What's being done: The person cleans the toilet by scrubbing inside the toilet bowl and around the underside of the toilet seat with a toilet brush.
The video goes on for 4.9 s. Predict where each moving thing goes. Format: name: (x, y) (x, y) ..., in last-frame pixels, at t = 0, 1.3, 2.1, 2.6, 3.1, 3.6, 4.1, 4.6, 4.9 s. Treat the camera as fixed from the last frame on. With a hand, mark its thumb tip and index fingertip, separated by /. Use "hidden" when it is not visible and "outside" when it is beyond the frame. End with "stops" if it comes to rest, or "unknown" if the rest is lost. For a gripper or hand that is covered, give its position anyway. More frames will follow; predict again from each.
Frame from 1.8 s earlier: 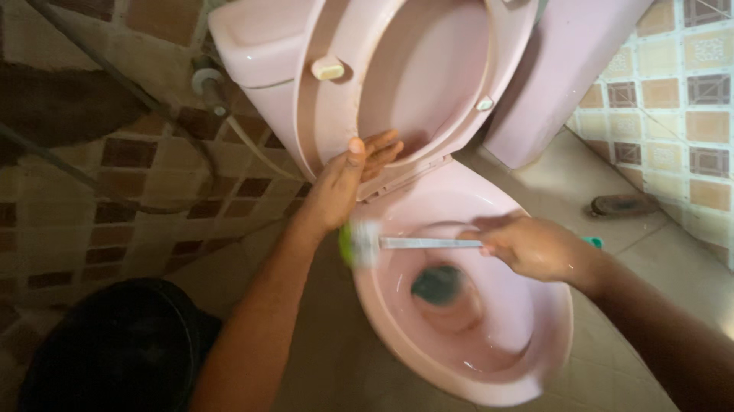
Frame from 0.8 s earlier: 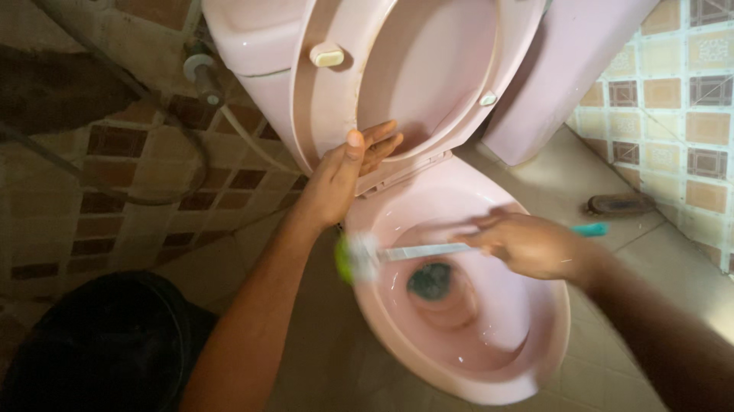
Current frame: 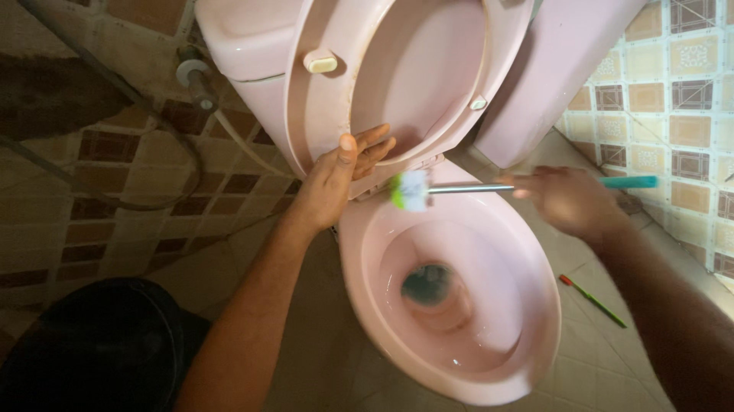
toilet brush with green and white bristles and teal grip: (505, 188) (497, 171) (453, 180) (482, 167) (494, 163) (465, 171) (454, 171) (465, 173) (455, 175)
left hand: (346, 138)/(382, 130) (331, 135)/(376, 126) (294, 172)/(321, 90) (304, 174)/(328, 92) (311, 176)/(333, 96) (329, 178)/(339, 96) (303, 191)/(320, 104) (295, 194)/(315, 108) (296, 195)/(317, 108)
right hand: (517, 192)/(499, 179) (504, 174)/(510, 168) (467, 183)/(471, 175) (487, 169)/(493, 164) (493, 170)/(492, 153) (479, 175)/(477, 159) (467, 178)/(466, 159) (478, 180)/(467, 152) (486, 180)/(456, 158)

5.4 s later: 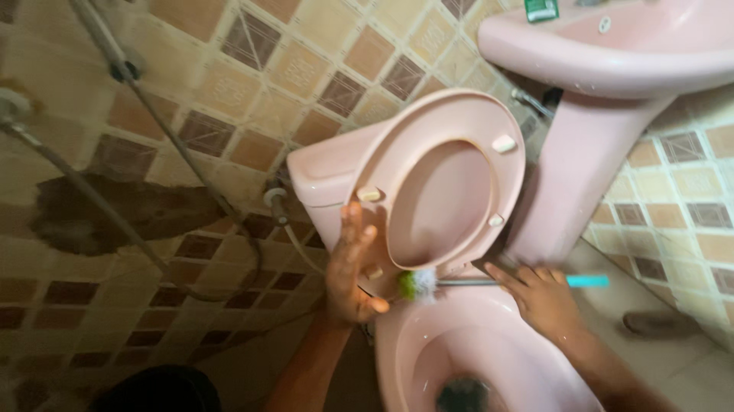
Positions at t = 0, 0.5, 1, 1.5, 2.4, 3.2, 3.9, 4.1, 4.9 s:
toilet brush with green and white bristles and teal grip: (491, 282) (502, 286) (548, 273) (513, 286) (515, 289) (547, 279) (519, 281) (542, 275) (465, 290)
left hand: (381, 307)/(367, 227) (400, 310)/(381, 232) (395, 302)/(375, 222) (394, 299)/(373, 222) (397, 295)/(372, 220) (398, 293)/(379, 218) stops
right hand: (508, 289)/(486, 261) (511, 292)/(496, 264) (559, 282)/(547, 263) (523, 295)/(510, 265) (532, 289)/(526, 288) (544, 281)/(550, 280) (524, 284)/(532, 280) (537, 274)/(544, 274) (470, 296)/(479, 288)

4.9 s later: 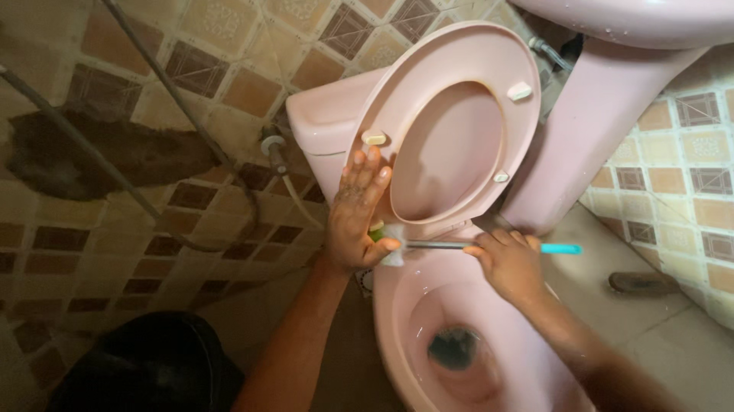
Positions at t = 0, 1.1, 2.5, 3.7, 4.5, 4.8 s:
toilet brush with green and white bristles and teal grip: (464, 246) (466, 260) (463, 253) (484, 245) stops
left hand: (398, 243)/(383, 167) (386, 236)/(377, 166) (350, 179)/(347, 159) stops
right hand: (470, 252)/(479, 244) (470, 261)/(477, 263) (469, 260)/(470, 252) (484, 248)/(490, 241) (486, 249)/(492, 242) (484, 245)/(485, 239)

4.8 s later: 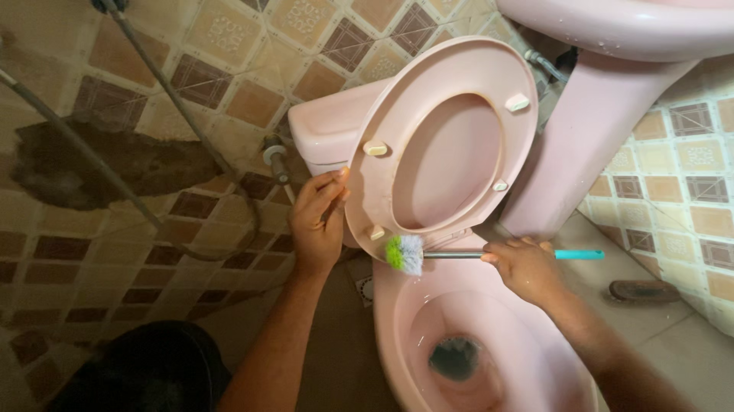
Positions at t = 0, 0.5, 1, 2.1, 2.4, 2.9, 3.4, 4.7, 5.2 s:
toilet brush with green and white bristles and teal grip: (482, 254) (473, 258) (479, 266) (473, 279) (499, 317) (504, 281) (470, 266) (456, 268) (460, 261)
right hand: (482, 257)/(483, 251) (472, 257)/(477, 256) (476, 264)/(480, 265) (476, 273)/(478, 268) (506, 306)/(507, 307) (512, 296)/(500, 284) (469, 268)/(463, 255) (461, 275)/(454, 255) (467, 271)/(452, 252)

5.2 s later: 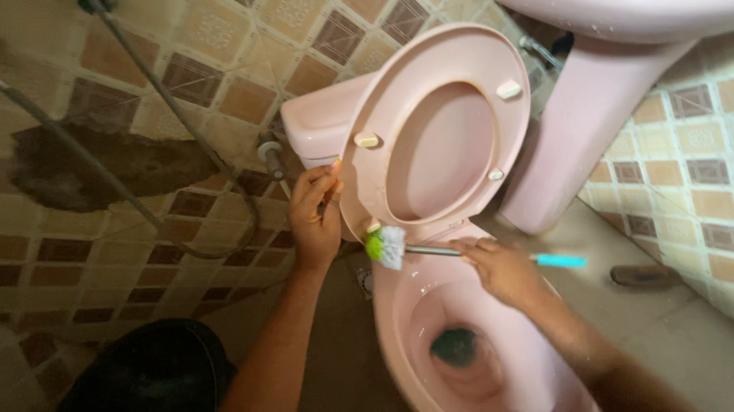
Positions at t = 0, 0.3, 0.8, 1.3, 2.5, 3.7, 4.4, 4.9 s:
toilet brush with green and white bristles and teal grip: (461, 253) (486, 238) (511, 230) (500, 246) (502, 269) (495, 242) (485, 249) (513, 241)
right hand: (468, 263)/(453, 244) (492, 242)/(480, 230) (511, 230)/(499, 216) (492, 247)/(486, 234) (496, 265)/(504, 276) (480, 244)/(490, 239) (472, 249)/(484, 246) (501, 244)/(516, 238)

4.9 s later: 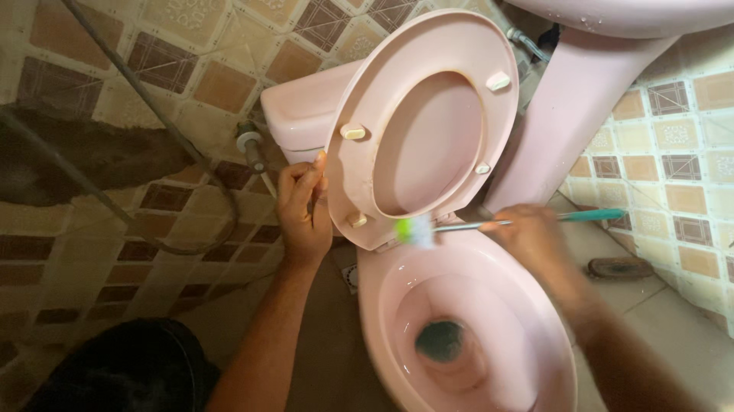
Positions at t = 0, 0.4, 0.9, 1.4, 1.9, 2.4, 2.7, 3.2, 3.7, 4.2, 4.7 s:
toilet brush with green and white bristles and teal grip: (495, 224) (478, 233) (479, 275) (489, 297) (447, 239) (473, 238) (452, 259) (459, 273) (426, 282) (433, 279) (468, 258)
left hand: (323, 183)/(321, 156) (315, 188)/(316, 156) (313, 188)/(314, 154) (314, 185)/(314, 152) (315, 186)/(312, 152) (318, 186)/(317, 151) (315, 185)/(312, 150) (313, 178)/(313, 144) (312, 179)/(313, 148) stops
right hand: (484, 228)/(499, 221) (470, 236)/(483, 230) (469, 278)/(481, 275) (484, 305)/(481, 301) (455, 251)/(446, 221) (484, 249)/(474, 226) (454, 271)/(447, 248) (451, 283)/(450, 258) (429, 299)/(435, 280) (433, 302)/(434, 272) (464, 282)/(471, 258)

